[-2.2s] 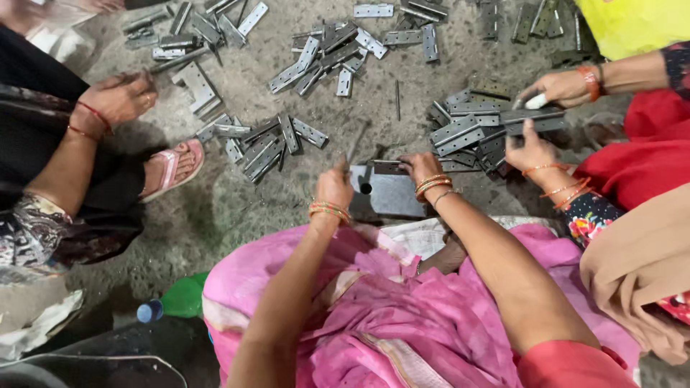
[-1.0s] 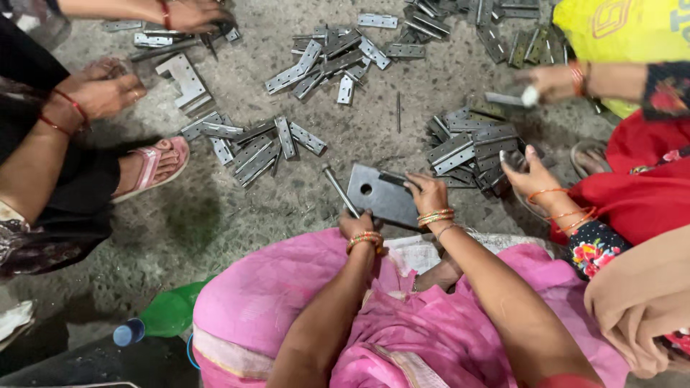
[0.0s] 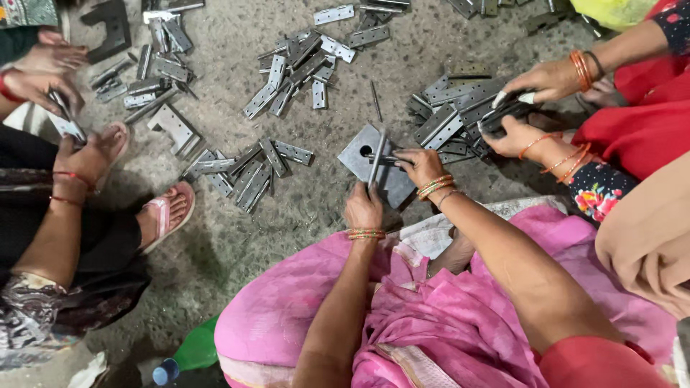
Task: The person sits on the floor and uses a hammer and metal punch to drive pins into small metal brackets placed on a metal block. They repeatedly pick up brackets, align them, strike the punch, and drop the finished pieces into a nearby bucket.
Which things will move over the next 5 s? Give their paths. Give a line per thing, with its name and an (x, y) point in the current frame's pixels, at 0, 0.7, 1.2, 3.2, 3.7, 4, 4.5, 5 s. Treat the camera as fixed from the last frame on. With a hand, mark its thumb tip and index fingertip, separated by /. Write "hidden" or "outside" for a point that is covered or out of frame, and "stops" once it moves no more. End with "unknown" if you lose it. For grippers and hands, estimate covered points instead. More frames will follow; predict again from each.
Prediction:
long steel bolt used as a hammer: (377, 161) (368, 167) (367, 172) (289, 128) (368, 170) (304, 139) (362, 173) (132, 186)
left hand: (373, 185)/(367, 187) (363, 189)/(360, 194) (366, 199)/(359, 193) (299, 147)/(303, 153) (366, 198)/(359, 205) (315, 168)/(324, 177) (365, 193)/(356, 197) (255, 173)/(273, 166)

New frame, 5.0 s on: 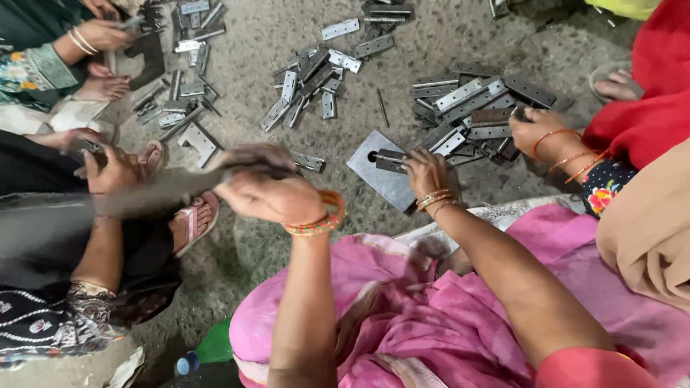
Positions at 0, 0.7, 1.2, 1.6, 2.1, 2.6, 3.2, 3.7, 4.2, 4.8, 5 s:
long steel bolt used as a hammer: (151, 194) (334, 141) (387, 176) (382, 178) (352, 150) (384, 188) (354, 182) (348, 182) (394, 172) (391, 174) (349, 181)
steel hinge: (391, 161) (393, 161) (395, 164) (400, 165) (419, 170) (429, 167) (428, 181) (417, 173) stops
left hand: (256, 180)/(275, 173) (352, 181)/(356, 190) (381, 209)/(375, 216) (382, 198)/(377, 196) (361, 186)/(363, 195) (377, 202)/(368, 208) (363, 191)/(360, 199) (361, 185)/(360, 196) (386, 203)/(380, 192) (390, 196)/(387, 192) (361, 185)/(361, 185)
right hand: (403, 164)/(403, 158) (408, 177)/(405, 160) (408, 177)/(406, 162) (401, 176)/(409, 160) (423, 173)/(446, 163) (431, 174)/(453, 168) (420, 187)/(438, 188) (404, 170)/(414, 161) (405, 167)/(409, 152) (408, 165)/(414, 152) (404, 164)/(414, 150)

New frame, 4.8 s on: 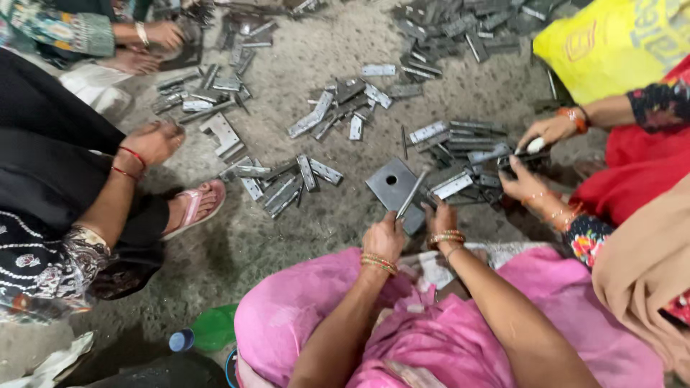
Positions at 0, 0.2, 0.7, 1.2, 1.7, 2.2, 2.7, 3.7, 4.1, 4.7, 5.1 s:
long steel bolt used as a hammer: (412, 195) (369, 196) (363, 196) (358, 212) (358, 212) (358, 212) (358, 212) (357, 214) (358, 203) stops
steel hinge: (428, 200) (425, 201) (425, 219) (430, 230) (424, 223) (35, 361) hidden hidden hidden hidden hidden
left hand: (400, 219)/(395, 215) (373, 205)/(371, 206) (375, 210)/(372, 208) (422, 224)/(417, 221) (419, 223)/(411, 218) (89, 372)/(90, 351) (206, 273)/(224, 266) (363, 250)/(370, 254) (417, 211)/(411, 204) (426, 166)/(425, 151) (433, 157)/(432, 150)
right hand: (419, 196)/(425, 185) (417, 193)/(427, 183) (420, 201)/(420, 208) (424, 214)/(419, 219) (455, 207)/(440, 214) (437, 192)/(428, 198) (471, 169)/(466, 168) (484, 212)/(487, 203) (482, 208)/(493, 198) (472, 210)/(484, 199) (471, 210)/(482, 200)

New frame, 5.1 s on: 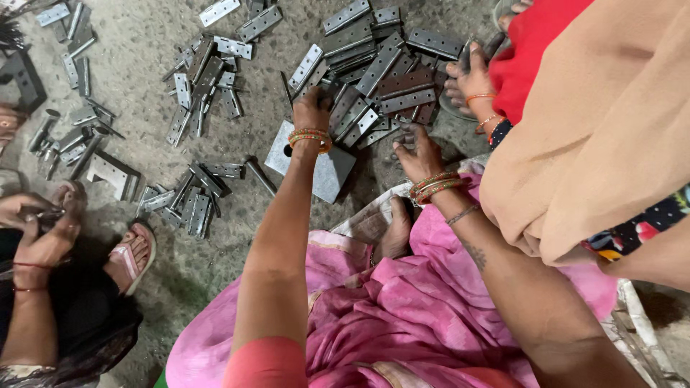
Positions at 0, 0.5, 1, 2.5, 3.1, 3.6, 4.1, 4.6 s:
dark steel hinge: (345, 111) (348, 107) (363, 121) hidden hidden hidden hidden hidden
rusty brown hinge: hidden hidden hidden hidden (411, 90) (411, 90) (411, 90) (391, 101)
left hand: (331, 93)/(327, 84) (354, 115)/(339, 97) (366, 130)/(350, 116) unknown
right hand: (392, 140)/(401, 122) (392, 142)/(398, 125) (392, 143)/(399, 124) (402, 145)/(407, 131) (394, 142)/(409, 122) (403, 135)/(433, 109) (410, 136)/(431, 113) (407, 135)/(423, 115)

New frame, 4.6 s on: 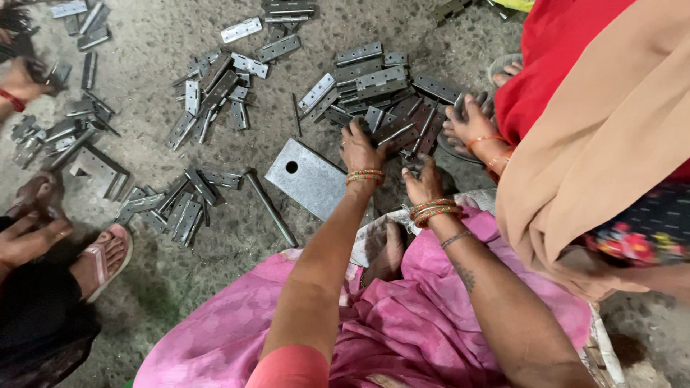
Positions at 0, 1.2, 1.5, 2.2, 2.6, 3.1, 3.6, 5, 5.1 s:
long steel bolt used as a hammer: (272, 208) (272, 208) (272, 208) (272, 208) (272, 208) (272, 208) (272, 208) (267, 195) (265, 193)
rusty brown hinge: (395, 135) (346, 151) (363, 164) (415, 160) (416, 161) (416, 163) (414, 162) (317, 192) (314, 194)
shiny silver hinge: hidden hidden hidden (365, 151) (365, 151) (367, 151) (355, 156) (316, 186) (315, 188)
left hand: (389, 145)/(358, 122) (348, 158)/(331, 145) (361, 164)/(338, 159) (340, 145)/(332, 135) (366, 163)/(364, 135) (366, 162)/(369, 154) (341, 163)/(342, 158) (292, 212)/(282, 211) (286, 207)/(283, 208)
right hand: (403, 167)/(419, 150) (401, 164)/(415, 152) (395, 160)/(398, 164) (428, 145)/(426, 138) (414, 152)/(424, 145) (413, 154)/(424, 147) (410, 154)/(424, 146) (321, 172)/(327, 158) (317, 181)/(321, 163)

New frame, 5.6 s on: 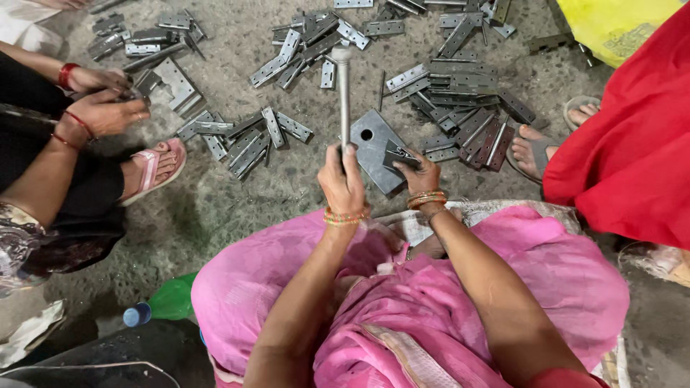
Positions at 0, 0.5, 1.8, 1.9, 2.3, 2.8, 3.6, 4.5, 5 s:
long steel bolt used as a hammer: (344, 102) (386, 157) (329, 179) stops
rusty brown hinge: (402, 160) (404, 162) (416, 189) (420, 194) (403, 241) (412, 243) (418, 239) (417, 238) (398, 239)
shiny silver hinge: (402, 155) (404, 159) (399, 185) (398, 191) (397, 236) (406, 237) (410, 234) (407, 233) (373, 241)
left hand: (347, 151)/(350, 151) (375, 180)/(369, 182) (398, 183)/(380, 166) (403, 191)/(390, 172) (401, 236)/(397, 220) (413, 239)/(412, 224) (416, 238)/(411, 220) (415, 242)/(403, 209) (389, 243)/(379, 199)
right hand: (391, 157)/(398, 139) (390, 159)/(397, 145) (409, 168)/(414, 173) (413, 174)/(414, 173) (396, 218)/(395, 209) (408, 215)/(409, 211) (415, 211)/(414, 206) (417, 207)/(422, 202) (454, 181)/(437, 177)

